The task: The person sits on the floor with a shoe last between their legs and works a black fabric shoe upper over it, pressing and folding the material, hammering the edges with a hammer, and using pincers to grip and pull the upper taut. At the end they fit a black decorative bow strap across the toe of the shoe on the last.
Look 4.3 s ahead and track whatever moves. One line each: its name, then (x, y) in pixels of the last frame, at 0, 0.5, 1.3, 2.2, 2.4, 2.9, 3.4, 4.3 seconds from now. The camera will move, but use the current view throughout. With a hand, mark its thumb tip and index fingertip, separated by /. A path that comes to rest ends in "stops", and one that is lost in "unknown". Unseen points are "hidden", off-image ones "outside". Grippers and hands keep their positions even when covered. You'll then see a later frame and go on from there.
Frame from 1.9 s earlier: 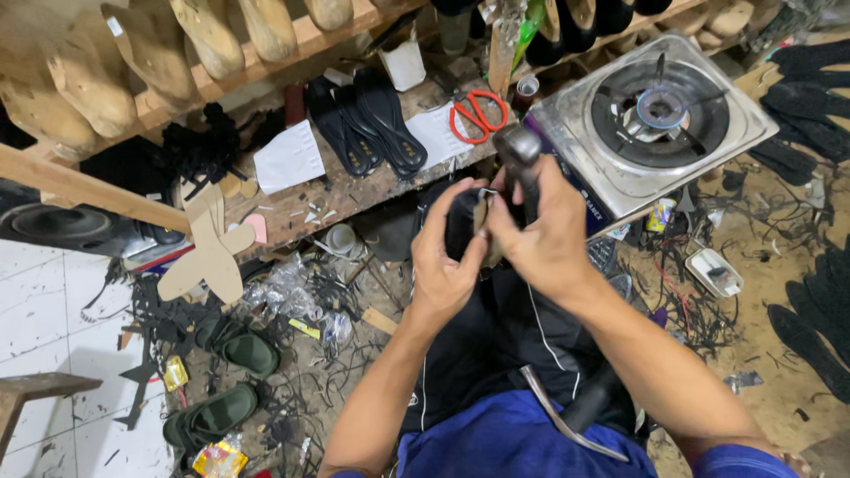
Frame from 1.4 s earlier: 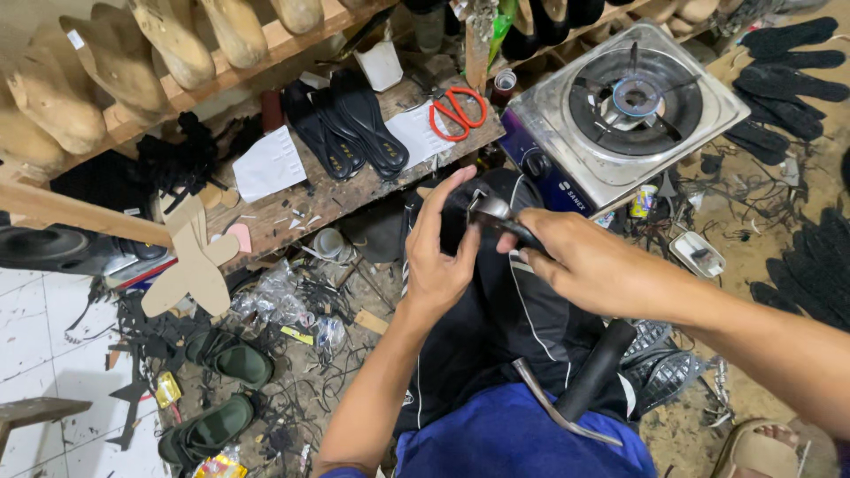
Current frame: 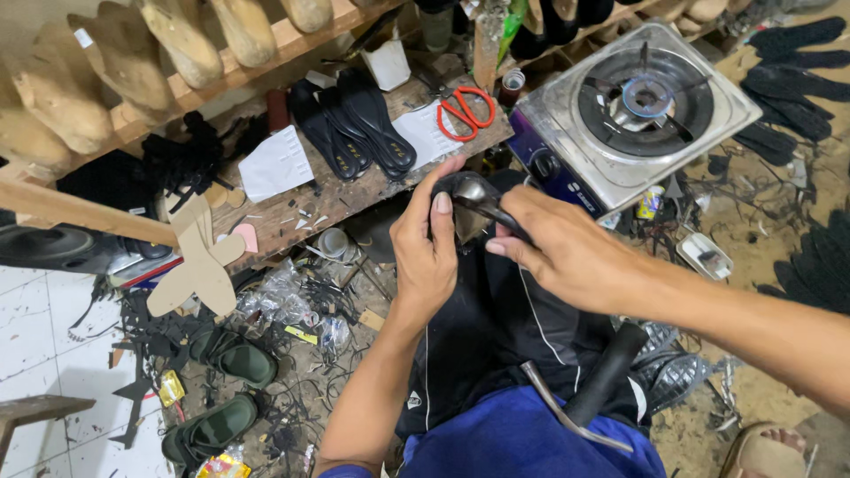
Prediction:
shoe last with black upper: (467, 212) (426, 200) (434, 206) (469, 219) (459, 211) (456, 217) (455, 223) (466, 225)
metal pincers: (498, 212) (479, 173) (457, 150) (499, 219) (485, 220) (482, 228) (497, 219) (495, 248)
left hand: (444, 194)/(451, 159) (396, 173)/(395, 158) (417, 198)/(397, 178) (451, 208)/(463, 172) (445, 193)/(460, 153) (435, 211)/(426, 138) (430, 215)/(414, 137) (443, 238)/(430, 163)
right hand: (503, 252)/(515, 232) (453, 201)/(467, 168) (429, 179)/(445, 160) (527, 255)/(533, 224) (482, 229)/(491, 200) (482, 248)/(501, 226) (474, 251)/(482, 227) (513, 279)/(511, 256)

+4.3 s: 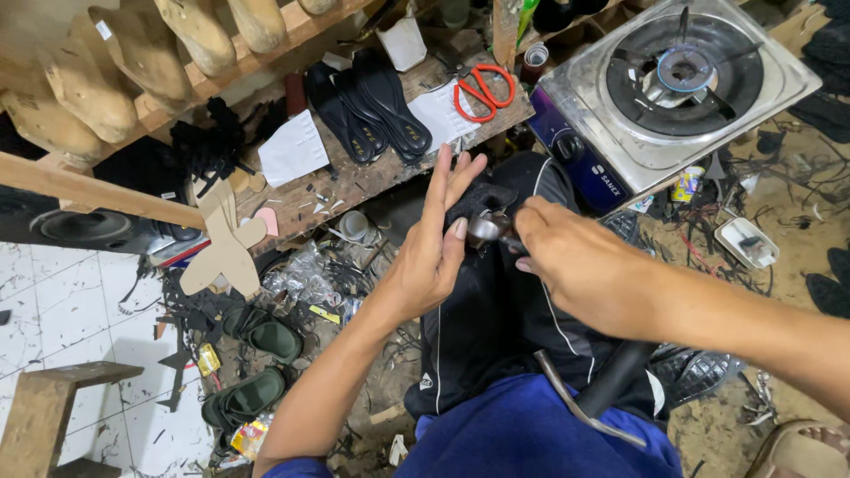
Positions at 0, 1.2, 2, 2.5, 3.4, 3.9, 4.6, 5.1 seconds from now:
shoe last with black upper: (481, 210) (458, 210) (446, 221) (430, 219) (513, 267) (515, 283) stops
metal pincers: (507, 235) (464, 261) (443, 274) (490, 365) stops
hammer with curved head and black handle: (598, 396) (598, 396) (598, 396) (588, 392) (810, 308) (542, 229) (544, 238) (562, 239)
left hand: (458, 223)/(444, 145) (437, 229)/(433, 170) (421, 246)/(418, 205) (401, 240)/(414, 196) (478, 171)/(533, 201) (487, 177)/(533, 204) (486, 175)/(533, 201) (483, 175)/(530, 196)
right hand: (532, 266)/(529, 242) (457, 272)/(477, 255) (440, 289)/(454, 280) (532, 366)/(512, 326) (710, 302)/(691, 272) (552, 257)/(570, 244) (548, 268)/(566, 253) (543, 259)/(558, 240)

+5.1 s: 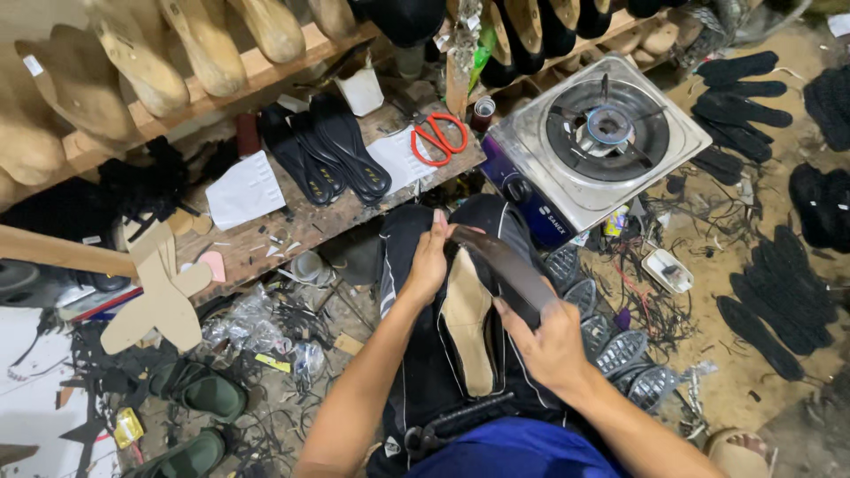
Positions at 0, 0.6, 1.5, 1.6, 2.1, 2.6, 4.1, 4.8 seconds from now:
shoe last with black upper: (469, 316) (442, 290) (433, 258) (434, 261) (411, 236) (487, 297) (469, 284) (467, 288)
hammer with curved head and black handle: (515, 279) (556, 244) (526, 240) (525, 243) (534, 326) (557, 431) stops
left hand: (436, 215)/(479, 235) (447, 280)/(435, 239) (428, 241)/(416, 208) (430, 238)/(418, 205) (418, 233)/(389, 199) (439, 269)/(465, 217) (481, 284)/(452, 211) (470, 261)/(450, 208)
right hand: (496, 295)/(508, 276) (539, 285)/(537, 279) (498, 272)/(491, 257) (491, 274)/(489, 249) (533, 346)/(526, 325) (558, 317)/(527, 282) (465, 271)/(460, 213) (474, 246)/(461, 215)

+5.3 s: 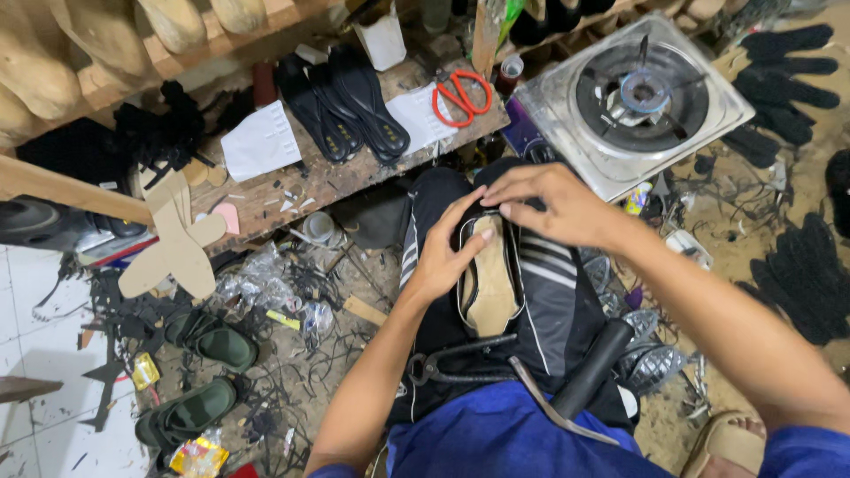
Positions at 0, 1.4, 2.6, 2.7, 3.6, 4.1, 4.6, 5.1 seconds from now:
shoe last with black upper: (489, 270) (488, 278) (492, 284) (494, 284) (471, 203) (464, 210) (477, 208) (487, 205)
metal pincers: (458, 362) (458, 362) (458, 362) (458, 362) (458, 362) (458, 362) (448, 351) (525, 264)
left hand: (488, 235)/(480, 193) (478, 235)/(484, 205) (511, 319)/(468, 228) (513, 320)/(471, 232) (410, 180)/(383, 142) (429, 225)/(385, 177) (434, 243)/(434, 207) (468, 231)/(471, 196)
right hand: (503, 216)/(486, 200) (493, 232)/(493, 200) (505, 308)/(517, 277) (506, 307)/(516, 277) (502, 315)/(509, 296) (524, 241)/(561, 199) (461, 366)/(469, 350) (520, 267)/(507, 258)

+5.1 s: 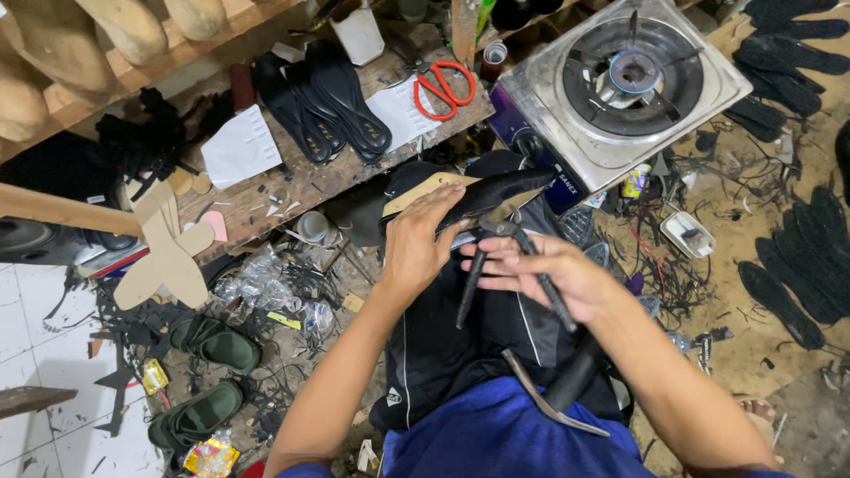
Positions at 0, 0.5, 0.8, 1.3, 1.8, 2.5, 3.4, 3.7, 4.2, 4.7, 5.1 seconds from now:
shoe last with black upper: (475, 197) (460, 203) (458, 204) (461, 201) (463, 194) (471, 183) (465, 193) (460, 197) (473, 195) (461, 200) (456, 203)
metal pincers: (511, 259) (521, 234) (459, 262) (459, 253) (476, 231) (494, 216) (512, 216) (505, 222) (469, 367) stops
hammer with curved head and black handle: (564, 392) (564, 392) (564, 392) (564, 392) (564, 392) (564, 392) (564, 392) (564, 392) (563, 395) (642, 237) (549, 222)
left hand: (458, 224)/(459, 189) (426, 248)/(423, 206) (423, 250)/(424, 208) (435, 251)/(426, 197) (443, 230)/(437, 189) (471, 201)/(476, 159) (484, 192)/(492, 160) (489, 187)/(492, 164) (471, 234)/(470, 162) (462, 210)/(467, 171) (461, 209)/(467, 174)
right hand: (511, 259)/(498, 251) (501, 249)/(499, 246) (466, 285)/(466, 264) (467, 266)/(476, 252) (503, 267)/(497, 245) (521, 241)/(518, 226) (518, 246)/(517, 236) (499, 254)/(502, 245) (594, 379)/(561, 364) (565, 230)/(573, 216) (512, 230)/(520, 202)

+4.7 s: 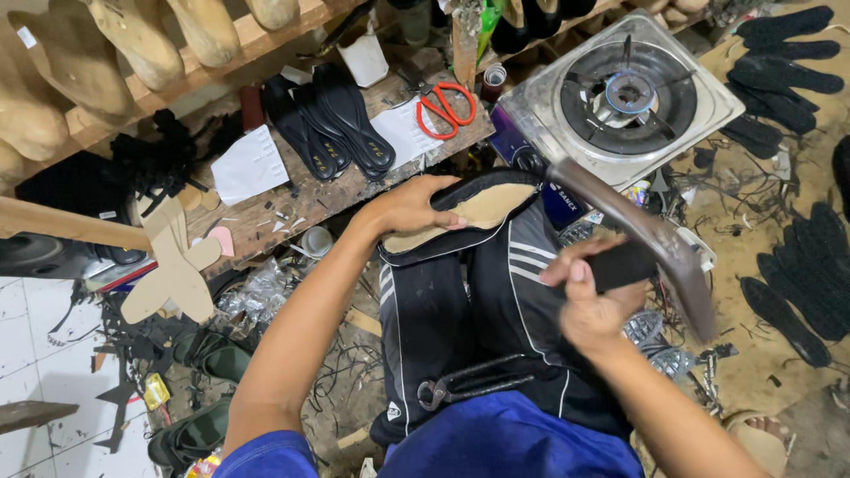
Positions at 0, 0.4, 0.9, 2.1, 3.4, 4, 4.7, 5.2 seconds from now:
shoe last with black upper: (462, 216) (457, 219) (458, 207) (452, 215) (462, 207) (466, 207) (468, 193) (472, 189)
metal pincers: (470, 382) (470, 382) (470, 382) (470, 382) (483, 247) (486, 247) (495, 215) (504, 209)
hammer with curved head and black handle: (635, 255) (548, 239) (503, 231) (537, 336) (563, 403) stops
left hand: (463, 226)/(468, 188) (462, 225)/(468, 191) (431, 237)/(414, 192) (422, 242)/(401, 204) (451, 234)/(450, 203) (452, 242)/(456, 203) (470, 214)/(465, 170) (468, 209)/(462, 165)
right hand: (563, 247)/(570, 233) (512, 246)/(519, 219) (491, 249)/(494, 222) (542, 338)/(540, 316) (487, 273)/(490, 258) (489, 267)/(505, 259) (501, 235)/(514, 222) (504, 220)/(521, 212)

